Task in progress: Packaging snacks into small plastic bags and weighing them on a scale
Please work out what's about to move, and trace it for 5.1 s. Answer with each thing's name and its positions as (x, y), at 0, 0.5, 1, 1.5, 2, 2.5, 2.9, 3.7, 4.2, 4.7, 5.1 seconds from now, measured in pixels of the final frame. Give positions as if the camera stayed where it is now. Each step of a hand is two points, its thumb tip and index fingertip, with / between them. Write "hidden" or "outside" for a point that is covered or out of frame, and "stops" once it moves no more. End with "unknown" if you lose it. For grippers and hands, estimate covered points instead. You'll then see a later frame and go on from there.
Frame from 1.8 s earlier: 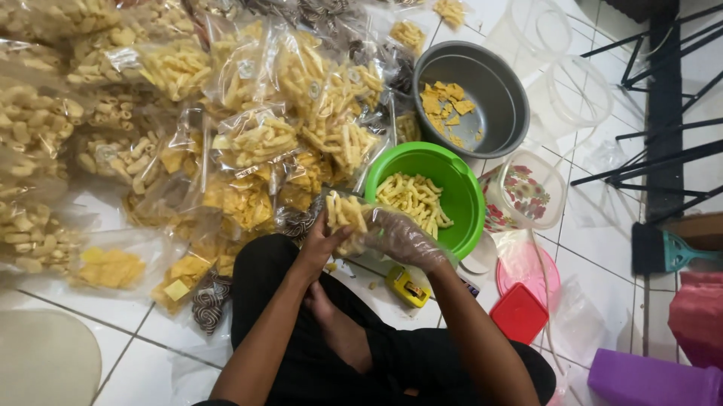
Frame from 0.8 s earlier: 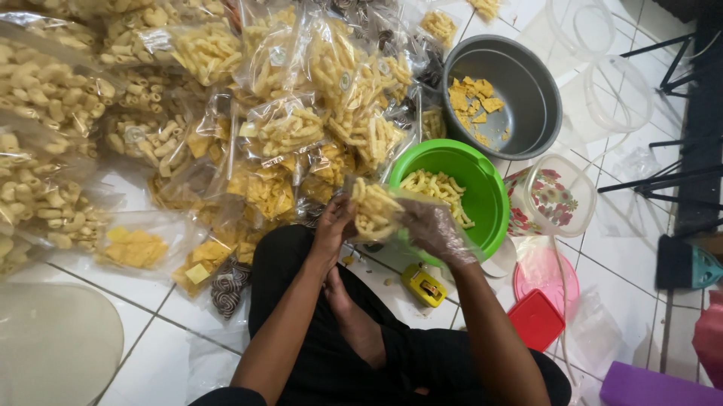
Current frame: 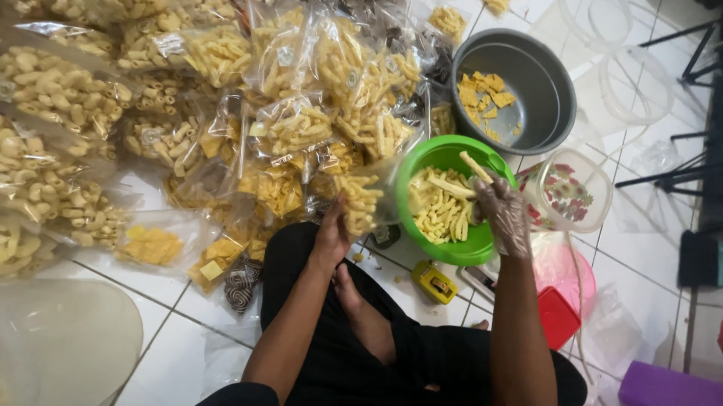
small clear bag of snack sticks: (361, 201) (361, 200) (356, 201) (356, 203) (355, 201) (362, 206) (364, 207) (444, 274) (481, 302) (449, 309) (438, 308)
left hand: (345, 193)/(355, 185) (341, 191)/(357, 186) (337, 190)/(355, 186) (339, 192)/(356, 187) (341, 192)/(356, 187) (350, 197)/(357, 189) (350, 200)/(355, 191) (452, 305)/(455, 272) (460, 289)/(463, 289) (445, 278)/(450, 268) (424, 290)/(442, 286)
right hand: (474, 184)/(477, 172) (448, 209)/(459, 199) (370, 225)/(370, 220) (370, 223)/(375, 225) (420, 217)/(419, 219) (430, 195)/(426, 180) (420, 240)/(418, 217) (456, 302)/(459, 289) (509, 321)/(508, 311) (491, 315)/(485, 302) (457, 322)/(454, 316)

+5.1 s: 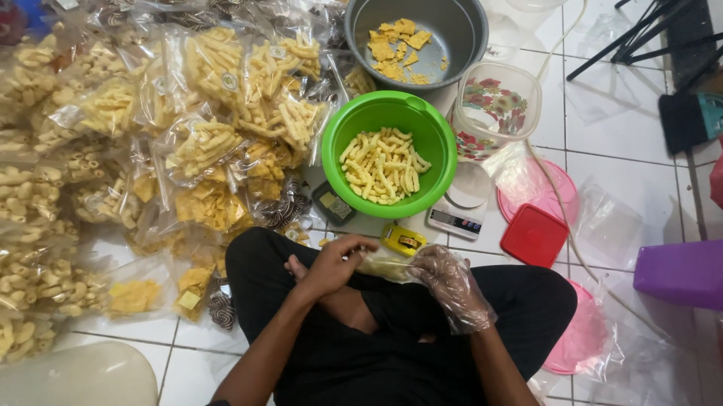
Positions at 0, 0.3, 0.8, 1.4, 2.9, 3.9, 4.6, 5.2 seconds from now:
small clear bag of snack sticks: (386, 265) (390, 272) (383, 260) (376, 258) (385, 266) (383, 274) (417, 249) (451, 245)
left hand: (363, 253)/(378, 243) (374, 277)/(377, 266) (372, 237)/(367, 248) (361, 240)/(358, 250) (375, 258)/(377, 243) (378, 254)/(367, 260) (380, 239)/(380, 237) (400, 245)/(399, 238)
right hand: (411, 272)/(409, 267) (411, 266)/(408, 264) (406, 244)/(403, 234) (398, 256)/(399, 252) (403, 248)/(404, 239) (397, 263)/(400, 258) (439, 243)/(442, 244) (476, 239)/(477, 240)

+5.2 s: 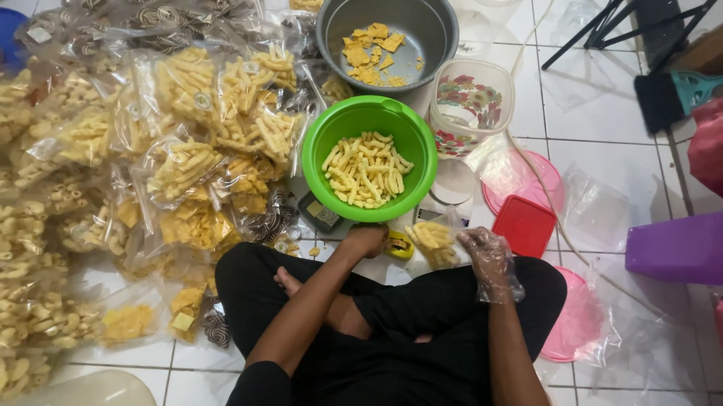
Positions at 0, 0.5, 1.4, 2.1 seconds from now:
left hand: (387, 245)/(386, 239) (386, 242)/(385, 238) (370, 241)/(374, 236) (372, 234)/(370, 238)

